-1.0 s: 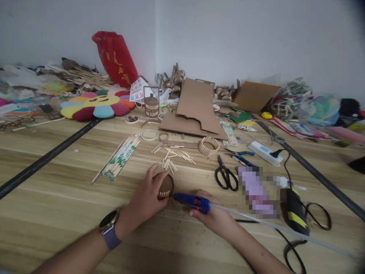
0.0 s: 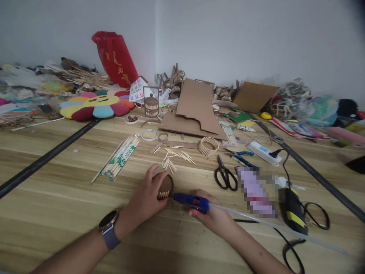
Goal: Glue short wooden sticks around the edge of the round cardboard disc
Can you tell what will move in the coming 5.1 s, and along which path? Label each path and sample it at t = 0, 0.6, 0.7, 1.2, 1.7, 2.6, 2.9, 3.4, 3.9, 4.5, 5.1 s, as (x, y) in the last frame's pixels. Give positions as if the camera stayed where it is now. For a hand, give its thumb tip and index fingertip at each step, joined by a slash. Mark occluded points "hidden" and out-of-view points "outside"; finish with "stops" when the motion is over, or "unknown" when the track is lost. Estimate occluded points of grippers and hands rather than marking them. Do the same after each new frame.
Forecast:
blue hot glue gun: (193, 201) (193, 201) (193, 201) (198, 207) (193, 223) stops
short wooden stick: hidden hidden hidden hidden hidden (176, 170) (173, 189) (172, 192) hidden hidden hidden
right hand: (184, 209)/(194, 210) (185, 208)/(195, 210) (185, 208)/(194, 210) (198, 214)/(201, 219) (191, 180)/(192, 184) (181, 176)/(178, 177) (178, 192)/(173, 192) (174, 195)/(170, 196) (172, 193)/(170, 196) stops

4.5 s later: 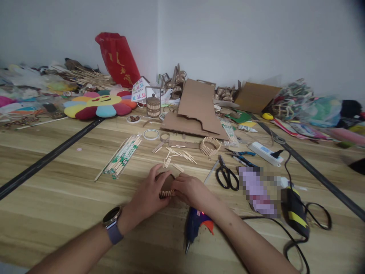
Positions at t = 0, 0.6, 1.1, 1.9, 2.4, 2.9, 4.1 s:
left hand: (164, 195)/(171, 173) (167, 196)/(171, 174) (166, 196)/(171, 174) (167, 202)/(170, 170) (168, 200)/(170, 169) (156, 185)/(166, 180) (165, 196)/(171, 175)
right hand: (173, 192)/(174, 195) (172, 192)/(174, 194) (172, 193)/(174, 194) (190, 194)/(194, 197) (174, 199)/(172, 195) unknown

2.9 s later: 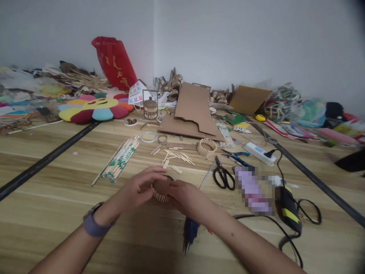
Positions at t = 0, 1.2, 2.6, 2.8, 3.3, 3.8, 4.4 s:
blue hot glue gun: (192, 228) (193, 213) (196, 201) (195, 202) stops
left hand: (154, 188)/(164, 181) (164, 199)/(169, 177) (164, 199)/(164, 197) stops

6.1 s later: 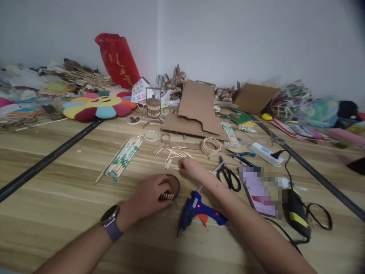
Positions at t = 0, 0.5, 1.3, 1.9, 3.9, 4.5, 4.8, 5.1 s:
blue hot glue gun: (193, 209) (193, 209) (193, 209) (193, 209) (193, 212) (207, 202) (202, 200) (199, 204)
short wooden stick: hidden (184, 174) (175, 196) hidden hidden hidden hidden hidden
left hand: (169, 201)/(169, 195) (169, 201)/(170, 195) (168, 200)/(174, 182) (168, 200)/(174, 180) (165, 198)/(171, 170) stops
right hand: (182, 169)/(180, 171) (186, 176)/(181, 176) (178, 198)/(174, 199) (177, 195)/(174, 196) (208, 215)/(201, 211) (205, 211)/(206, 210) (196, 207)/(197, 207) (192, 210)/(197, 213)

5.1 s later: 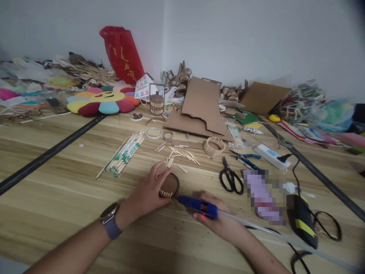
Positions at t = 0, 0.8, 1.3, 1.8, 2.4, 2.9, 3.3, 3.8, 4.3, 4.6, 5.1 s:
blue hot glue gun: (200, 205) (197, 207) (197, 207) (197, 207) (196, 207) (196, 208) (206, 197) (198, 217) stops
short wooden stick: hidden hidden hidden hidden hidden hidden hidden hidden hidden (181, 166) (176, 194)
right hand: (192, 211)/(198, 214) (190, 213)/(197, 215) (189, 212)/(197, 215) (189, 212)/(197, 215) (189, 211)/(197, 215) (189, 211)/(198, 215) (198, 206)/(202, 209) (206, 186)/(211, 193) (185, 166)/(181, 164) (185, 168)/(182, 169) (181, 197)/(178, 196)

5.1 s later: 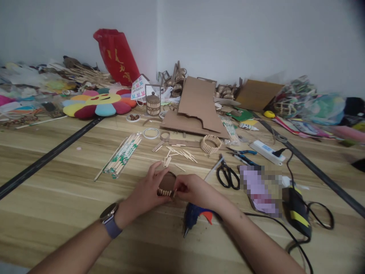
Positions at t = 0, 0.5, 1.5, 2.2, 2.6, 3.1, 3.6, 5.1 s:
blue hot glue gun: (194, 212) (194, 212) (194, 212) (194, 212) (194, 212) (203, 203) (211, 193) (195, 198)
right hand: (180, 195)/(177, 195) (176, 195)/(173, 195) (174, 193)/(173, 196) (177, 192)/(170, 186) (206, 201)/(211, 203) unknown

